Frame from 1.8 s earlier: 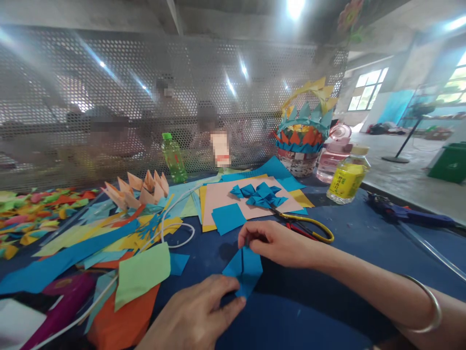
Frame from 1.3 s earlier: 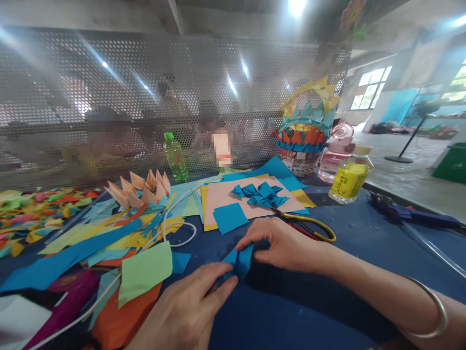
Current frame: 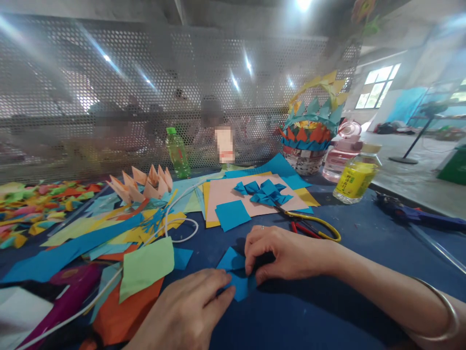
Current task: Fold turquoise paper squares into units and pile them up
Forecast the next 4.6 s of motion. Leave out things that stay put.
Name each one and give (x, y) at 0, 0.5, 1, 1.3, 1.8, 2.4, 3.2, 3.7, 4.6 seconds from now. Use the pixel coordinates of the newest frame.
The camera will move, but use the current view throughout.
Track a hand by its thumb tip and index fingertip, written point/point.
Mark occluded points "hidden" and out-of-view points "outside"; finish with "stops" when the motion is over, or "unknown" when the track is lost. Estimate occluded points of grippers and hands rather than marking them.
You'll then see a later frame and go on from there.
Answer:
left hand: (210, 297)/(238, 295) (226, 299)/(241, 302) (223, 307)/(239, 306) (224, 307)/(239, 307) (219, 302)/(243, 291) (228, 303)/(246, 297) (226, 307)/(240, 305) (226, 306)/(245, 309) (234, 304)/(253, 299)
right hand: (256, 283)/(250, 278) (240, 277)/(247, 272) (242, 274)/(249, 270) (241, 273)/(249, 270) (240, 275)/(250, 270) (247, 272)/(244, 260) (253, 272)/(239, 254) (259, 267)/(238, 253) (245, 250)/(237, 262)

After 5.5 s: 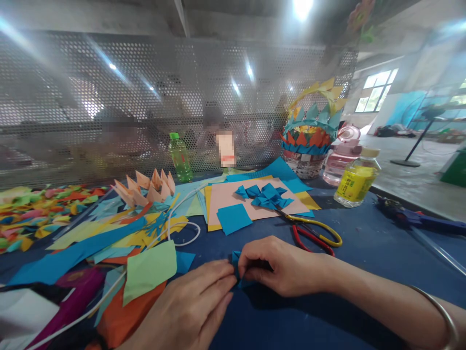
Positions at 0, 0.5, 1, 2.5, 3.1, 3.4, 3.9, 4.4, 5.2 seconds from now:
left hand: (229, 291)/(242, 280) (228, 292)/(242, 284) (230, 295)/(245, 291) (226, 302)/(248, 295) (235, 306)/(250, 295) (236, 306)/(249, 292) (237, 308)/(247, 294) (238, 307)/(248, 294) (240, 315)/(243, 300)
right hand: (252, 274)/(242, 281) (253, 273)/(244, 282) (256, 276)/(246, 282) (259, 276)/(249, 287) (260, 276)/(251, 291) (259, 277)/(254, 293) (258, 277)/(248, 285) (262, 277)/(256, 290) (270, 276)/(256, 291)

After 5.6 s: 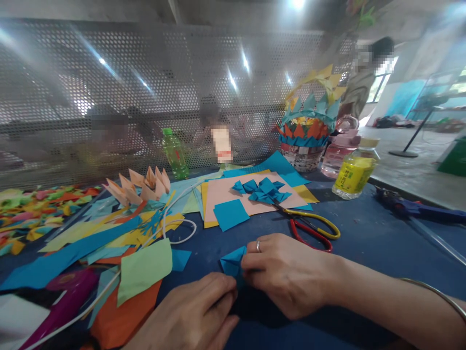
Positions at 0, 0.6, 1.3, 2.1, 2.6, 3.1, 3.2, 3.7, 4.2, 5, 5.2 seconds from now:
turquoise origami paper: (235, 264) (239, 268) (239, 270) (250, 271) (242, 263) (237, 260) stops
left hand: (233, 307)/(240, 299) (234, 303)/(243, 297) (232, 299)/(243, 297) (234, 301)/(245, 284) (238, 303)/(242, 270) (235, 304)/(237, 278) (236, 303)/(236, 278) (235, 302)/(237, 283) (236, 304)/(238, 284) (233, 302)/(239, 276) (233, 302)/(240, 281)
right hand: (262, 294)/(264, 295) (262, 256)/(241, 267) (263, 257)/(245, 266) (268, 258)/(248, 272) (254, 261)/(246, 266) (254, 264)/(248, 269) (254, 264)/(245, 268) (257, 266)/(242, 274) (256, 266)/(241, 274) (259, 265)/(244, 278) (259, 265)/(244, 279)

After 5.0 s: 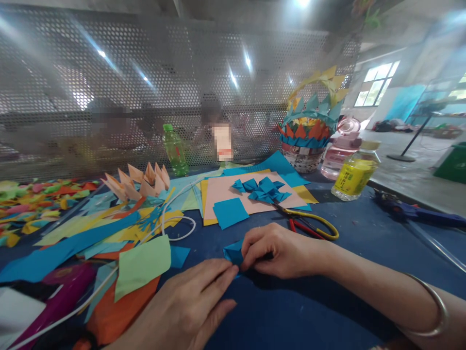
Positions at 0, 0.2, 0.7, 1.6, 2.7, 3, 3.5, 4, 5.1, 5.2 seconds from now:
left hand: (231, 299)/(237, 274) (231, 300)/(238, 279) (238, 309)/(238, 279) (235, 312)/(237, 281) (233, 299)/(235, 266) (237, 305)/(232, 277) (233, 305)/(237, 286) (237, 300)/(234, 286) (235, 309)/(235, 284) (235, 309)/(235, 284)
right hand: (257, 263)/(242, 276) (257, 264)/(243, 277) (263, 267)/(248, 283) (260, 271)/(264, 280) (256, 264)/(246, 270) (253, 269)/(244, 274) (253, 266)/(240, 275) (258, 269)/(247, 283) (264, 270)/(253, 287) (264, 271)/(255, 287)

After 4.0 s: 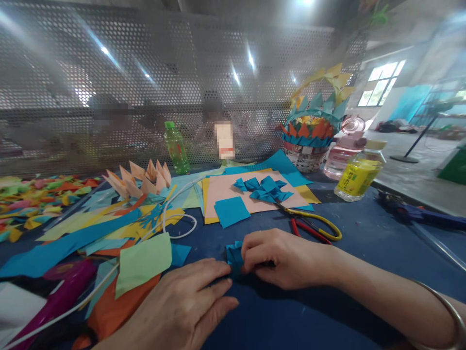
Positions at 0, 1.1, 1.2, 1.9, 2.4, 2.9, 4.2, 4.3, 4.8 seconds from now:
left hand: (238, 300)/(235, 285) (236, 309)/(236, 283) (236, 309)/(236, 283) (241, 309)/(236, 282) (246, 307)/(239, 282) (235, 302)/(237, 267) (234, 314)/(241, 285) (234, 315)/(241, 286) (238, 312)/(243, 277)
right hand: (259, 268)/(248, 282) (265, 270)/(254, 287) (265, 270)/(256, 287) (262, 276)/(253, 284) (263, 250)/(240, 256) (259, 259)/(249, 263) (261, 263)/(251, 277) (261, 264)/(252, 279) (262, 264)/(255, 281)

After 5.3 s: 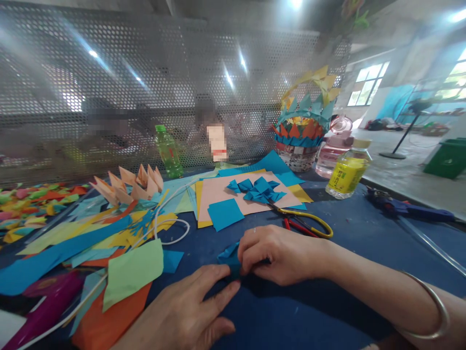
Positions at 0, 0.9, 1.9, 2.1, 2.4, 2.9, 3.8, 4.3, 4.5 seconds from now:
turquoise origami paper: (231, 258) (233, 258) (236, 263) (236, 263) (238, 252) (237, 265) (220, 264) (222, 262) (221, 254)
left hand: (229, 317)/(238, 285) (228, 320)/(233, 290) (230, 321)/(233, 290) (227, 316)/(234, 288) (211, 276)/(223, 261) (213, 269)/(219, 253) (220, 277)/(220, 247) (215, 266)/(217, 265) (209, 261)/(215, 255)
right hand: (255, 265)/(247, 283) (259, 274)/(254, 282) (257, 242)/(239, 250) (251, 244)/(243, 250) (246, 238)/(237, 236) (240, 248)/(245, 247) (234, 263)/(230, 265) (232, 267)/(227, 266) (227, 264)/(226, 247)

